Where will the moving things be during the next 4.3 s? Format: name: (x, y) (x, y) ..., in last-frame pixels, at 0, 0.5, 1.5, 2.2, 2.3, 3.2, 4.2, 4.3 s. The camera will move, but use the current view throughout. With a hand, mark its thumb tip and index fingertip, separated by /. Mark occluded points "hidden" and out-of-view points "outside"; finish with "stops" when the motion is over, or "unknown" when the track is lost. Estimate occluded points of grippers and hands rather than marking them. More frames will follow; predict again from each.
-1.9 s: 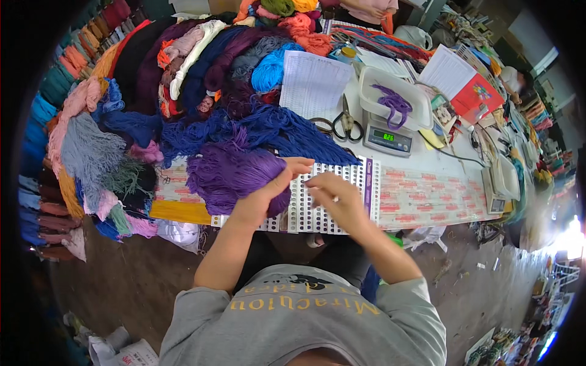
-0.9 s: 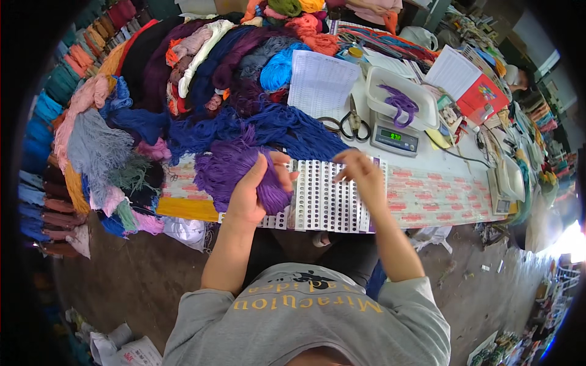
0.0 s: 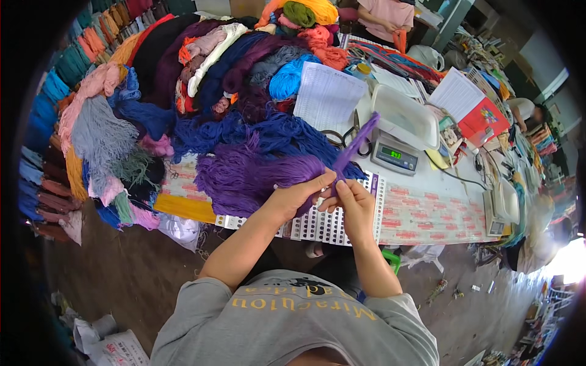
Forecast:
large purple yarn hank: (252, 179) (251, 180) (253, 179) (245, 180) (234, 172) (222, 164) (241, 179) (243, 179)
small bunch of purple yarn strands: (353, 148) (352, 156) (352, 155) (388, 154) (404, 148) (459, 131) (398, 124) (398, 124)
left hand: (330, 173)/(334, 182) (321, 177)/(322, 176) (319, 181)/(321, 177) (263, 145)/(268, 157) (225, 115)/(231, 121) (186, 105)/(192, 101) (228, 132)/(237, 125) (231, 133)/(239, 127)
right hand: (342, 184)/(331, 186) (336, 186)/(326, 189) (327, 187)/(324, 187) (458, 154)/(454, 156) (485, 159)/(479, 157) (528, 73)/(517, 74) (422, 159)/(424, 153) (423, 161)/(424, 155)

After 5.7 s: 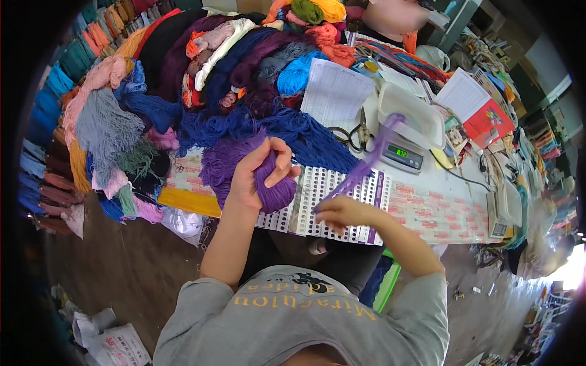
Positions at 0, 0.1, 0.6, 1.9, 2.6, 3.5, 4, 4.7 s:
large purple yarn hank: (247, 172) (247, 173) (241, 177) (260, 179) (236, 169) (259, 170) (253, 172) (261, 177)
small bunch of purple yarn strands: (363, 167) (332, 167) (306, 189) (345, 158) (430, 207) (429, 121) (413, 122) (413, 122)
left hand: (262, 142)/(279, 146) (270, 143)/(286, 156) (273, 147)/(295, 160) (264, 145)/(269, 155) (157, 119)/(169, 109) (247, 131)/(258, 139) (284, 155)/(300, 162) (308, 167)/(325, 172)
right hand: (324, 208)/(322, 210) (322, 182)/(320, 187) (320, 183)/(320, 171) (399, 159)/(392, 162) (490, 186)/(483, 187) (458, 97)/(454, 96) (375, 167)/(373, 160) (327, 191)/(325, 191)

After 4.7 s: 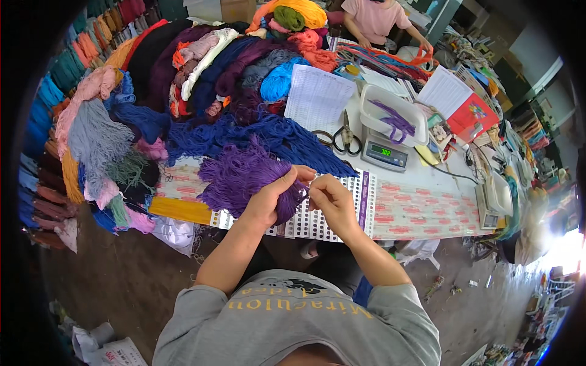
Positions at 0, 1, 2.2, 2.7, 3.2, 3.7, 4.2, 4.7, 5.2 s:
left hand: (293, 168)/(309, 173) (287, 164)/(303, 172) (188, 176)/(191, 178) (187, 162)/(194, 157) (228, 158)/(246, 164) (270, 176)/(284, 180) (269, 172)/(284, 179) (233, 163)/(253, 166) (242, 169)/(253, 178)
right hand: (312, 191)/(310, 191) (324, 186)/(319, 193) unknown

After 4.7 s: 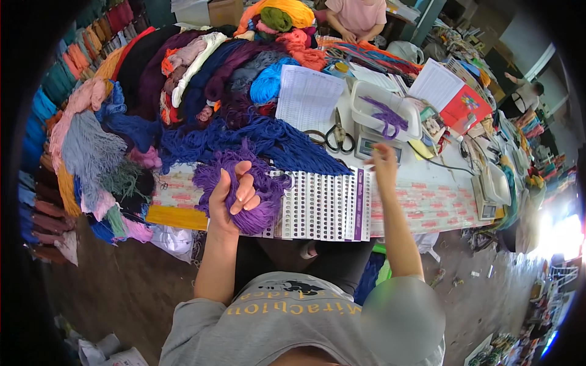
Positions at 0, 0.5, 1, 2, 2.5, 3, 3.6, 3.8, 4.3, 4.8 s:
small bunch of purple yarn strands: (387, 117) (388, 120) (351, 104) (385, 123) (385, 123) (385, 123) (385, 123) (385, 123) (314, 159) (285, 192)
left hand: (223, 170)/(243, 171) (233, 174)/(244, 183) (233, 171)/(243, 181) (270, 175)/(286, 179) (273, 180)/(288, 185) (274, 180)/(287, 187) (274, 181)/(287, 188) (259, 179)/(279, 192) (239, 170)/(266, 161) (257, 175)/(286, 157)
right hand: (375, 152)/(377, 145) (365, 143)/(366, 144) (387, 64)/(381, 67) (321, 189)/(316, 185) (295, 202)/(293, 201) (303, 202)/(299, 206) (312, 202)/(309, 198) (378, 144)/(384, 135) (301, 237)/(306, 239) (297, 212)/(291, 212)

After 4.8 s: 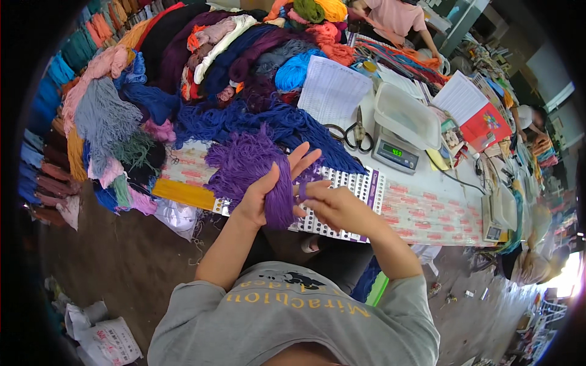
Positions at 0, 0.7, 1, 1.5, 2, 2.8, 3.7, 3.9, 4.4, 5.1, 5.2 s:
large purple yarn hank: (255, 174) (258, 175) (256, 175) (252, 164) (238, 163) (252, 166) (259, 170) stops
small bunch of purple yarn strands: (307, 180) (368, 175) (381, 174) (394, 173) (424, 224) (452, 105) (411, 123) stops
left hand: (275, 160)/(307, 146) (295, 172)/(313, 169) (282, 161)/(306, 159) (190, 112)/(191, 121) (152, 119)/(161, 113) (225, 131)/(246, 132) (309, 179)/(323, 178) (300, 176)/(316, 178) (295, 169)/(311, 172) (293, 165)/(310, 168) (293, 164)/(309, 167)
right hand: (310, 204)/(304, 202) (307, 191)/(311, 187) (327, 178)/(318, 184) (455, 177)/(452, 180) (490, 213)/(488, 215) (520, 67)/(513, 65) (306, 195)/(305, 188) (308, 194)/(308, 192) (328, 196)/(323, 198) stops

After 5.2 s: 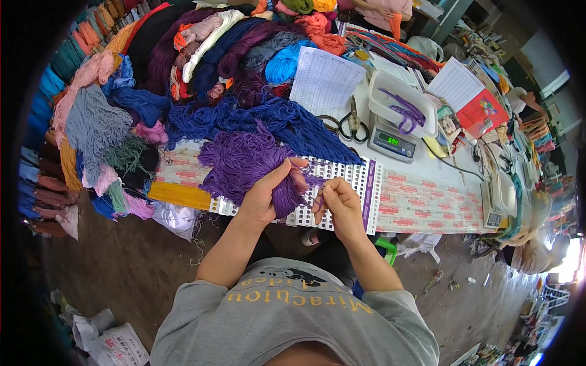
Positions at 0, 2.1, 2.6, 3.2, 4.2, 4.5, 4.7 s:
large purple yarn hank: (251, 170) (251, 169) (250, 172) (233, 174) (241, 175) (245, 172) (247, 171)
small bunch of purple yarn strands: (406, 112) (406, 112) (408, 110) (299, 170) hidden hidden hidden
left hand: (286, 159)/(303, 161) (207, 154)/(213, 155) (205, 151)/(214, 155) (237, 152)/(272, 139) (282, 167)/(299, 157) (288, 171)/(298, 156) (283, 170)/(293, 152)
right hand: (327, 187)/(322, 193) (427, 146)/(426, 141) (404, 137)/(407, 131) (304, 180)/(309, 188) (297, 184)/(296, 178) (302, 183)/(305, 180) (313, 171)/(308, 173)

